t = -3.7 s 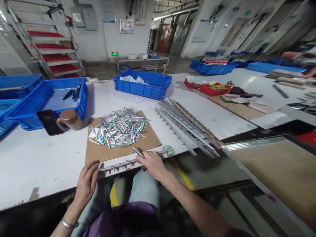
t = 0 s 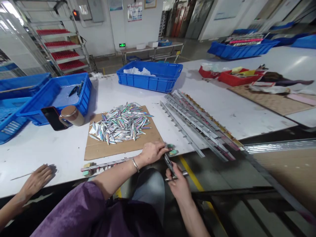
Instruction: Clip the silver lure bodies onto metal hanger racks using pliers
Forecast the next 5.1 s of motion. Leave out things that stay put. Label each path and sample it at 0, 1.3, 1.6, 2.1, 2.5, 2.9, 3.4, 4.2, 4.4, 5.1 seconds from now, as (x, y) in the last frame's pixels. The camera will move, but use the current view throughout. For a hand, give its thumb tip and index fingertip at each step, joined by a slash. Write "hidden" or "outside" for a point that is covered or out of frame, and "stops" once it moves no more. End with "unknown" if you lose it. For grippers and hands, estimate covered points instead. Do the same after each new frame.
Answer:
metal T-handle wrench tool: (170, 167) (167, 178) (164, 170) (160, 167) (163, 166) (160, 166) (161, 166) (159, 178) (157, 178) (151, 170)
silver lure body: hidden hidden (146, 138) (151, 141) (156, 145) stops
silver lure body: hidden hidden hidden hidden hidden hidden hidden hidden (135, 131) (145, 145)
left hand: (169, 149)/(166, 151) (136, 130)/(136, 130) (151, 135)/(148, 140) (154, 143)/(154, 146) (157, 147)/(156, 151) (159, 150)/(158, 152) (159, 152)/(157, 154) (135, 136)/(135, 133) (135, 136)/(137, 137) (148, 148)/(147, 151)
right hand: (170, 164)/(167, 162) (167, 175)/(167, 176) (166, 168)/(161, 166) (161, 166)/(159, 163) (162, 166)/(160, 162) (161, 169)/(160, 163) (160, 169)/(161, 162) (162, 176)/(161, 178) (160, 176)/(158, 177) (153, 170)/(150, 168)

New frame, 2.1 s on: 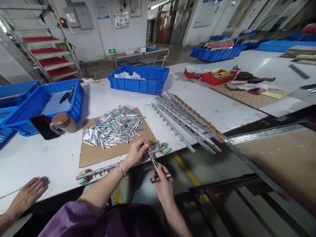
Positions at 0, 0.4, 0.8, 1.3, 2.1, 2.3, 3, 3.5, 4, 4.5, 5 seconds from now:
metal T-handle wrench tool: (156, 167) (159, 166) (156, 166) (157, 166) (156, 179) (154, 178) (148, 172) (151, 171) (150, 169) (153, 173) (152, 172)
silver lure body: (145, 143) (150, 146) (153, 148) (152, 148) stops
silver lure body: hidden hidden hidden hidden hidden (128, 135) (139, 147) (140, 146) (140, 147) (141, 149) (144, 150)
left hand: (149, 144)/(149, 147) (152, 148)/(151, 152) (154, 150)/(153, 153) (154, 153)/(152, 155) (130, 139)/(130, 136) (130, 139)/(132, 139) (143, 150)/(143, 153) (143, 149)/(143, 153) (143, 150)/(143, 153) (144, 151)/(144, 155) (147, 152)/(145, 156)
right hand: (157, 167)/(155, 164) (158, 167)/(156, 163) (157, 169)/(156, 163) (156, 170)/(157, 162) (159, 176)/(158, 179) (157, 176)/(155, 178) (150, 171)/(147, 170) (152, 171)/(149, 170) (151, 166)/(149, 167) (155, 170)/(151, 169) (149, 173)/(150, 167)

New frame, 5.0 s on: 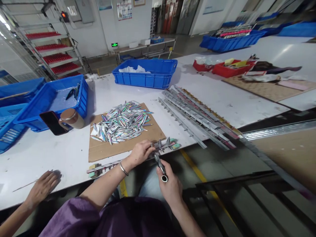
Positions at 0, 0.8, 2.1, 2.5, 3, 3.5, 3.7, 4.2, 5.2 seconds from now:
metal T-handle wrench tool: (161, 167) (159, 164) (150, 167) (151, 168) (150, 168) (150, 168) (155, 170) (151, 171) (147, 175)
silver lure body: hidden hidden (135, 142) (137, 144) (144, 147) (144, 147) (144, 149) stops
left hand: (156, 147)/(153, 151) (155, 150)/(153, 152) (137, 140)/(136, 143) (142, 146)/(141, 150) (148, 151)/(146, 154) (148, 151)/(146, 155) (148, 153)/(145, 156) (141, 157)/(147, 153) (131, 140)/(135, 139)
right hand: (158, 167)/(159, 162) (157, 166)/(157, 160) (155, 167)/(148, 165) (149, 169)/(150, 161) (154, 165)/(147, 166) (153, 166)/(143, 171) (153, 169)/(151, 165) (154, 166)/(148, 167) (148, 172)/(148, 175)

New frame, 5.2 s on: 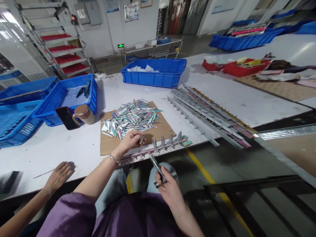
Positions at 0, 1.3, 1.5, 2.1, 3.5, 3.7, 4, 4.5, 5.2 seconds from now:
metal T-handle wrench tool: (158, 169) (153, 166) (153, 166) (156, 165) hidden hidden (154, 168) (149, 171) (146, 169)
silver lure body: (141, 140) (144, 143) (144, 144) (149, 146) (146, 148) stops
left hand: (142, 135)/(145, 135) (148, 146)/(147, 149) (149, 146)/(147, 150) (151, 149)/(149, 153) (137, 144)/(142, 144) (131, 136)/(131, 137) (131, 134)/(132, 135) (137, 146)/(137, 143) (139, 150)/(141, 153)
right hand: (160, 166)/(159, 170) (155, 169)/(154, 164) (155, 166)/(152, 165) (154, 168)/(156, 162) unknown

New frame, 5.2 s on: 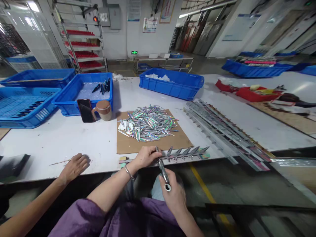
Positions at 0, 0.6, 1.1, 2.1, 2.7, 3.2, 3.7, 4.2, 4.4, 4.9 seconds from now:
metal T-handle wrench tool: (164, 174) (164, 174) (169, 175) (168, 174) (168, 174) (166, 173) (165, 179) (154, 172) stops
silver lure body: hidden hidden hidden hidden hidden hidden (137, 135) (145, 145) (149, 149) (155, 153)
left hand: (161, 153)/(161, 156) (163, 156)/(160, 158) (163, 156)/(159, 158) (162, 158)/(159, 158) (161, 158)/(158, 158) (136, 132)/(138, 133) (137, 132)/(140, 133) (151, 149)/(149, 150) (153, 154)/(152, 156) (158, 157)/(153, 160)
right hand: (160, 176)/(162, 171) (165, 172)/(163, 173) (167, 175)/(166, 172) (167, 173)/(164, 172) (166, 171)/(165, 173) (166, 173)/(164, 173) (166, 178)/(164, 178) (152, 175)/(153, 170) (153, 176)/(154, 170) (161, 172)/(153, 173)

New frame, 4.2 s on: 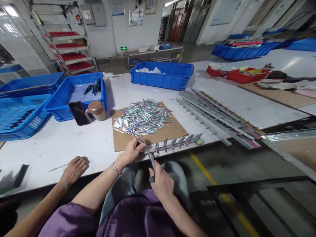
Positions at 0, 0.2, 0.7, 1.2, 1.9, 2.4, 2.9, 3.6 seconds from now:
metal T-handle wrench tool: (153, 165) (153, 165) (154, 166) (156, 166) (157, 166) (156, 165) (157, 171) (147, 167)
silver lure body: (140, 140) (144, 144) (151, 147) (150, 146) (150, 147) stops
silver lure body: hidden hidden hidden hidden hidden hidden (137, 127) (138, 147)
left hand: (146, 143)/(145, 145) (149, 147)/(148, 150) (154, 150)/(150, 154) (153, 150)/(151, 153) (152, 151)/(149, 154) (138, 132)/(140, 133) (138, 129)/(139, 129) (141, 149)/(140, 151)
right hand: (150, 168)/(152, 163) (152, 169)/(153, 163) (159, 163)/(152, 166) (154, 165)/(152, 165) (153, 165)/(154, 166) (158, 163)/(157, 167) (158, 169)/(156, 171) (145, 168)/(145, 165)

